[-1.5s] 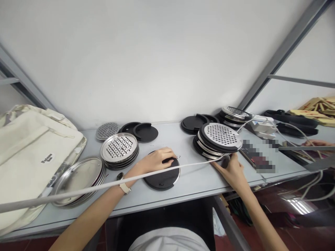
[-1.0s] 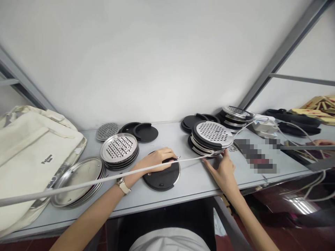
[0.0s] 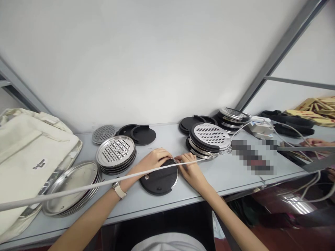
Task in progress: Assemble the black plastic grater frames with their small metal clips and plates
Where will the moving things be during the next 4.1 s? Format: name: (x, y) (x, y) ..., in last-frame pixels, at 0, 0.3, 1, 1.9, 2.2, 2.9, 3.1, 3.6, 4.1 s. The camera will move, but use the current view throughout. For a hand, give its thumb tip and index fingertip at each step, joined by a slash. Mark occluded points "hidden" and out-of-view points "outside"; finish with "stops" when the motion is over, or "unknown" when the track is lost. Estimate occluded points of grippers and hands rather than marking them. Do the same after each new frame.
left hand: (169, 158)/(173, 159) (169, 158)/(174, 160) (169, 157)/(174, 157) (170, 165)/(175, 156) stops

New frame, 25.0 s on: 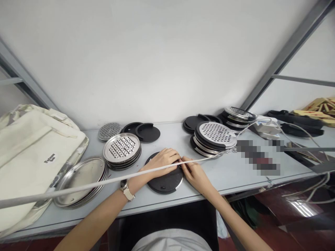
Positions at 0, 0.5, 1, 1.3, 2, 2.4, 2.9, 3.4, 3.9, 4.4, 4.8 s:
small metal clip: (180, 160) (180, 158) (180, 157) (181, 157) (182, 158) (182, 159) (183, 160) (184, 161) (191, 160) (181, 159) (177, 154)
left hand: (179, 164)/(182, 162) (177, 163)/(182, 159) (177, 164)/(183, 157) (178, 163)/(183, 158) (179, 163)/(184, 158) (180, 164)/(184, 159) (180, 165)/(184, 160) (180, 166)/(184, 159) (174, 161)/(178, 153) (178, 163)/(183, 158) (176, 155)/(178, 156)
right hand: (182, 162)/(180, 166) (182, 161)/(178, 163) (182, 162)/(181, 166) (182, 163)/(182, 167) (185, 165)/(183, 166) (184, 165)/(184, 169) (185, 165)/(185, 170) (185, 164)/(187, 171) (196, 163)/(196, 167) (187, 162)/(185, 165) (180, 158)/(176, 155)

